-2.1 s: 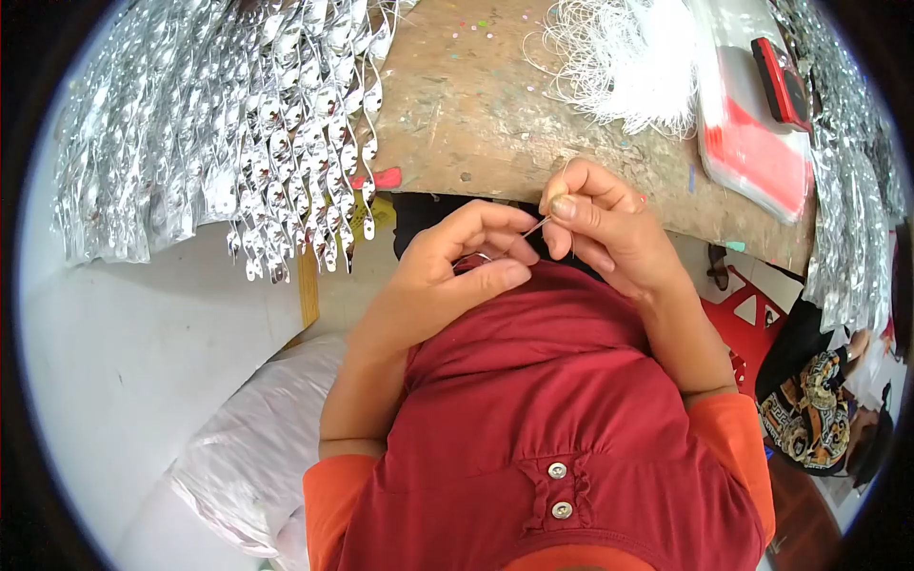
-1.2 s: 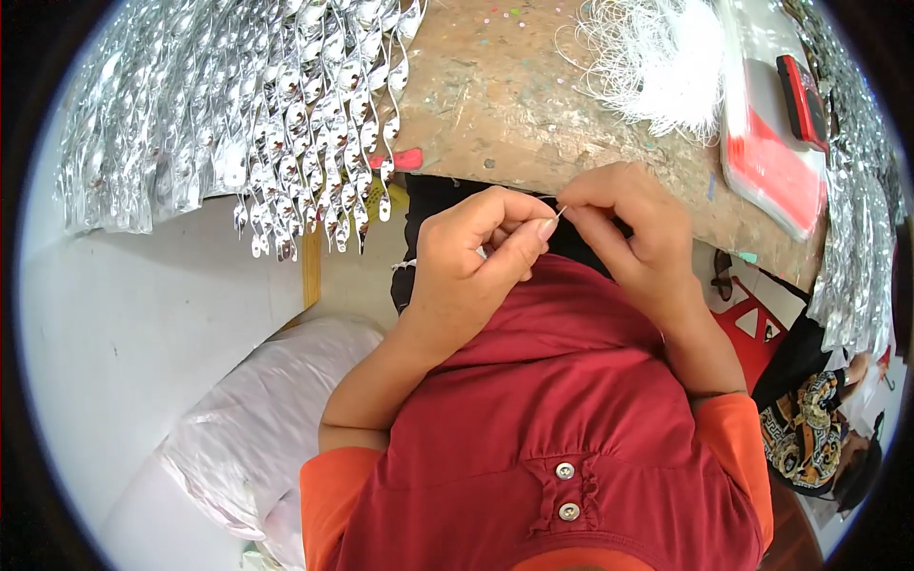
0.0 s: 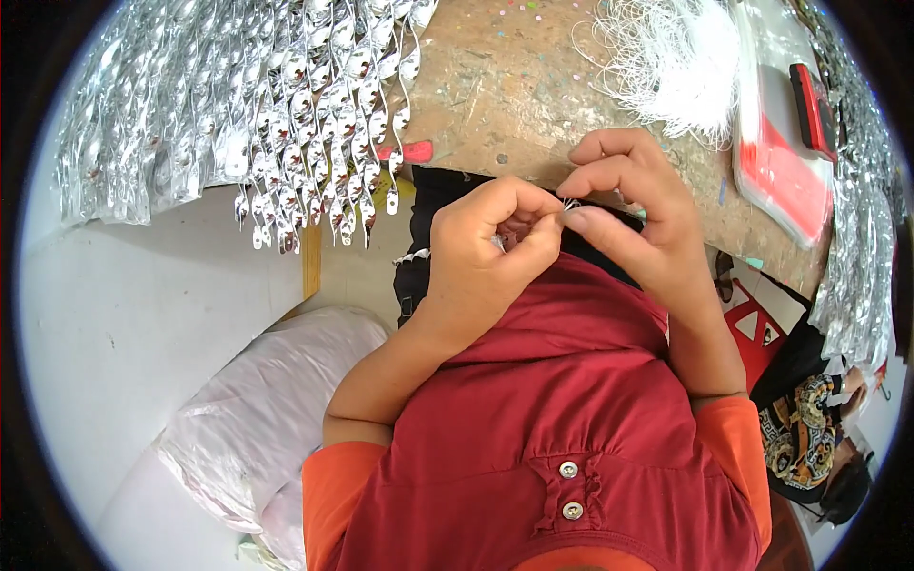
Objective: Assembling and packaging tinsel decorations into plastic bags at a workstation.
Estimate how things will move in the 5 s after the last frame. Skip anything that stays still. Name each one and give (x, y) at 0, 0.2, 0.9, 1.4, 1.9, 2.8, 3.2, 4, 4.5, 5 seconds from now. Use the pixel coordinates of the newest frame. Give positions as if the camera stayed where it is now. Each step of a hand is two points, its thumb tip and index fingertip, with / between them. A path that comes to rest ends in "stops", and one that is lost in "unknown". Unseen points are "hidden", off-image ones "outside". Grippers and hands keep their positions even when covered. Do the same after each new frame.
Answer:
silver spiral tinsel strip: (420, 256) (417, 252) (408, 261) (414, 260) (416, 262) (515, 166) (332, 90) hidden hidden hidden
short white string: (568, 206) (567, 208) (577, 219) (568, 207) (599, 209) hidden hidden hidden hidden hidden
left hand: (551, 220)/(552, 213) (537, 214)/(539, 209) (552, 223)/(557, 216) (553, 216)/(555, 209) (566, 232)/(568, 221) (504, 204)/(506, 177) (347, 47)/(323, 25) outside outside unknown
right hand: (588, 210)/(584, 191) (581, 207)/(578, 196) (582, 208)/(584, 188) (577, 221)/(583, 206) (638, 184)/(623, 179) (770, 106)/(753, 71) (698, 130)/(686, 102) (595, 162)/(591, 153) (586, 161)/(580, 149) (554, 131)/(560, 125)

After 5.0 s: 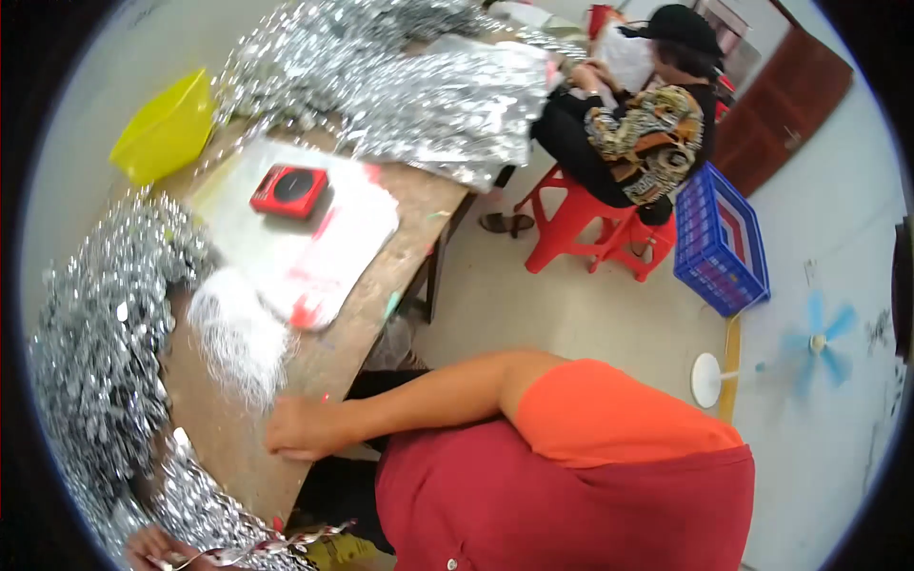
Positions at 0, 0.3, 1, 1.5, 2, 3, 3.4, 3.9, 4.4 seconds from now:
silver spiral tinsel strip: (250, 550) (290, 516) (274, 517) (349, 542) (341, 548) (292, 487) (292, 485) (287, 493) (285, 482)
short white string: hidden hidden hidden hidden hidden (285, 425) (289, 440) (300, 471) (279, 458)
left hand: (146, 545)/(124, 536) (190, 485)/(188, 465) (240, 486)/(239, 466) (291, 519)/(293, 495) (288, 530)/(295, 505) (294, 470)/(288, 453) (297, 468)/(297, 458) (289, 475)/(293, 471) (284, 490)/(288, 464)
right hand: (285, 456)/(281, 454) (279, 451)/(273, 444) (291, 448)/(281, 445) (285, 450)/(276, 448) (261, 398)/(254, 399) (304, 430)/(300, 431) (321, 449)/(319, 452) (311, 470)/(292, 462) (289, 454)/(288, 453)

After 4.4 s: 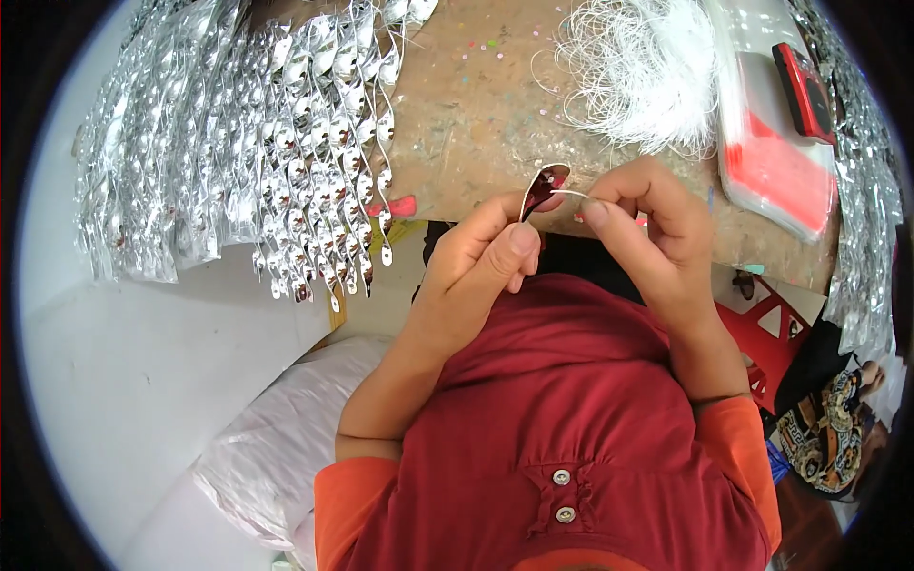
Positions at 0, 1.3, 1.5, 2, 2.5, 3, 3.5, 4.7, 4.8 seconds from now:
silver spiral tinsel strip: (528, 211) (536, 212) (539, 215) (550, 236) (578, 229) (563, 250) (522, 244) (519, 264) (523, 260)
short white string: (574, 194) (574, 191) (573, 195) (570, 205) (577, 228) (565, 225) (567, 228) hidden hidden
left hand: (528, 225)/(553, 199) (539, 233)/(558, 202) (544, 236)/(558, 203) (552, 254)/(552, 204) (556, 225)/(566, 212) (556, 206)/(576, 210) (516, 255)/(521, 246) (496, 293)/(507, 281) (498, 292)/(511, 279)
right hand: (594, 212)/(598, 212) (589, 211)/(598, 217) (589, 213)/(596, 219) (588, 210)/(587, 197) (590, 231)/(587, 220) (589, 235)/(580, 220) (599, 198)/(593, 204) (578, 258)/(565, 254) (587, 257)/(573, 252)

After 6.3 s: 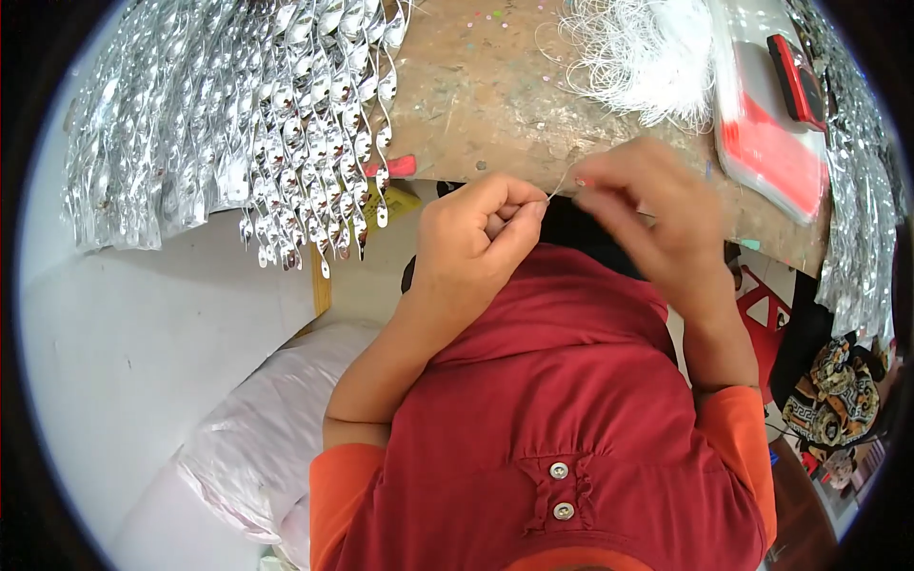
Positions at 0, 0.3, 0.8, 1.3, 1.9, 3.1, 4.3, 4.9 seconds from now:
short white string: (557, 188) (555, 200) (544, 191) (547, 196) (537, 195) (566, 184) hidden hidden
left hand: (531, 211)/(531, 208) (538, 213)/(541, 207) (523, 200)/(536, 191) (527, 202)/(531, 197) (522, 197)/(531, 196) (528, 218)/(537, 207) (299, 107)/(292, 90) (222, 212)/(216, 204)
right hand: (603, 181)/(601, 161) (570, 191)/(567, 180) (560, 197)/(555, 192) (561, 204)/(561, 188) (558, 198)/(552, 186) (594, 159)/(583, 159) (680, 98)/(671, 69) (617, 138)/(604, 128)

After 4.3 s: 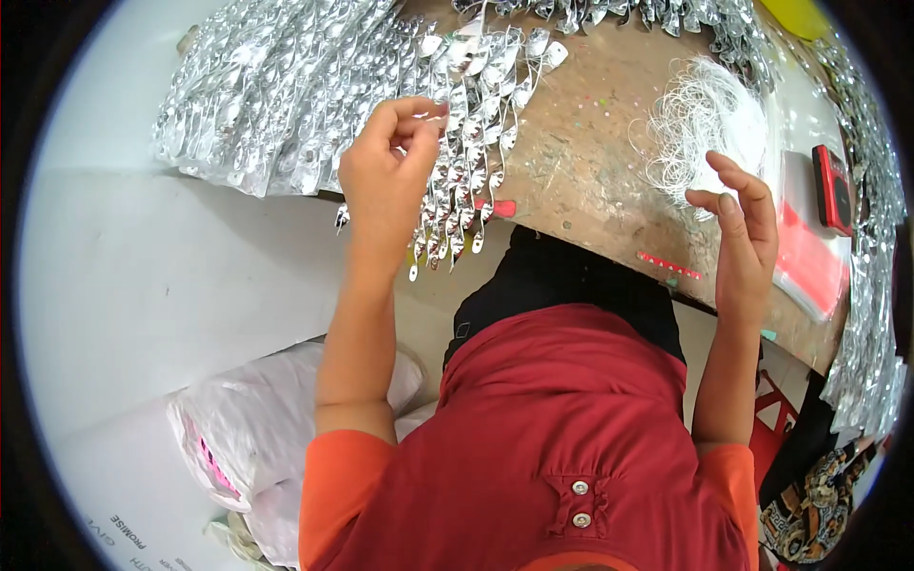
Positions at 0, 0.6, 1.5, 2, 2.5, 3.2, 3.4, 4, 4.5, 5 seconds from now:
bunch of silver spiral tinsel strips: (457, 146) (457, 146) (468, 158) (471, 163) stops
left hand: (440, 131)/(435, 114) (334, 192)/(328, 183) (389, 244)/(390, 229) (464, 306)/(492, 275) (459, 273)/(479, 260) (478, 281)/(483, 257) (475, 280)/(481, 260) (474, 277)/(480, 265) (472, 277)/(481, 268) (499, 286)/(504, 278)
right hand: (726, 199)/(724, 175) (675, 224)/(667, 215) (596, 211)/(586, 199) (573, 203)/(553, 187) (562, 209)/(537, 197) (587, 205)/(561, 194) (565, 216)/(534, 211) (563, 216)/(541, 209) (550, 201)/(524, 203) (541, 210)/(514, 205)

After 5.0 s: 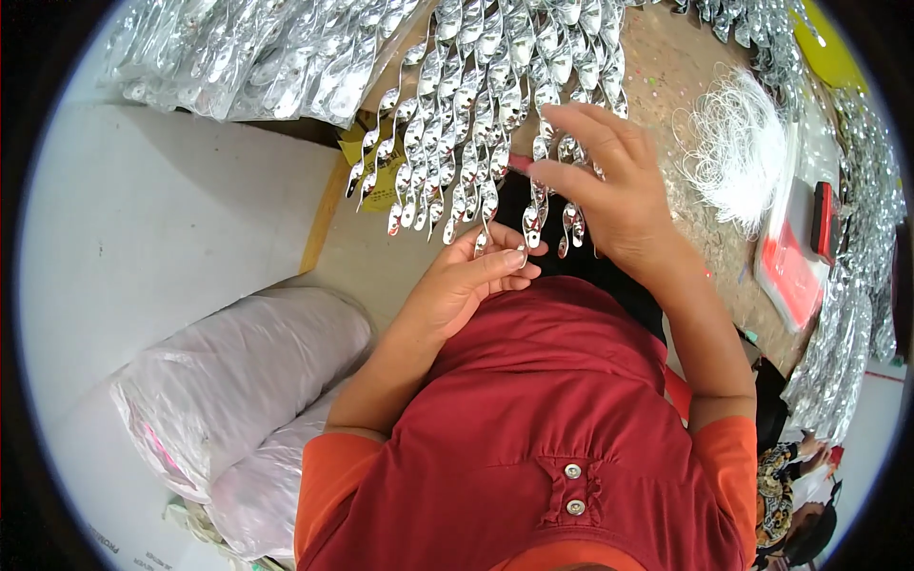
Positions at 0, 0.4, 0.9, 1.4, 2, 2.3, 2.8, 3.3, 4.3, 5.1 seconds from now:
left hand: (511, 255)/(515, 246) (466, 236)/(483, 214) (464, 229)/(487, 214) (458, 228)/(484, 218) (460, 230)/(482, 231) (456, 229)/(481, 225) (416, 215)/(426, 196) (429, 218)/(434, 201) (433, 216)/(439, 200) (435, 219)/(467, 211)
right hand: (578, 179)/(554, 168) (595, 182)/(563, 171) (552, 162)/(536, 151) (562, 159)/(542, 154) (538, 158)/(511, 146) (541, 158)/(515, 146) (558, 150)/(540, 147) (525, 152)/(498, 144) (531, 157)/(515, 154) (513, 166)/(477, 164)

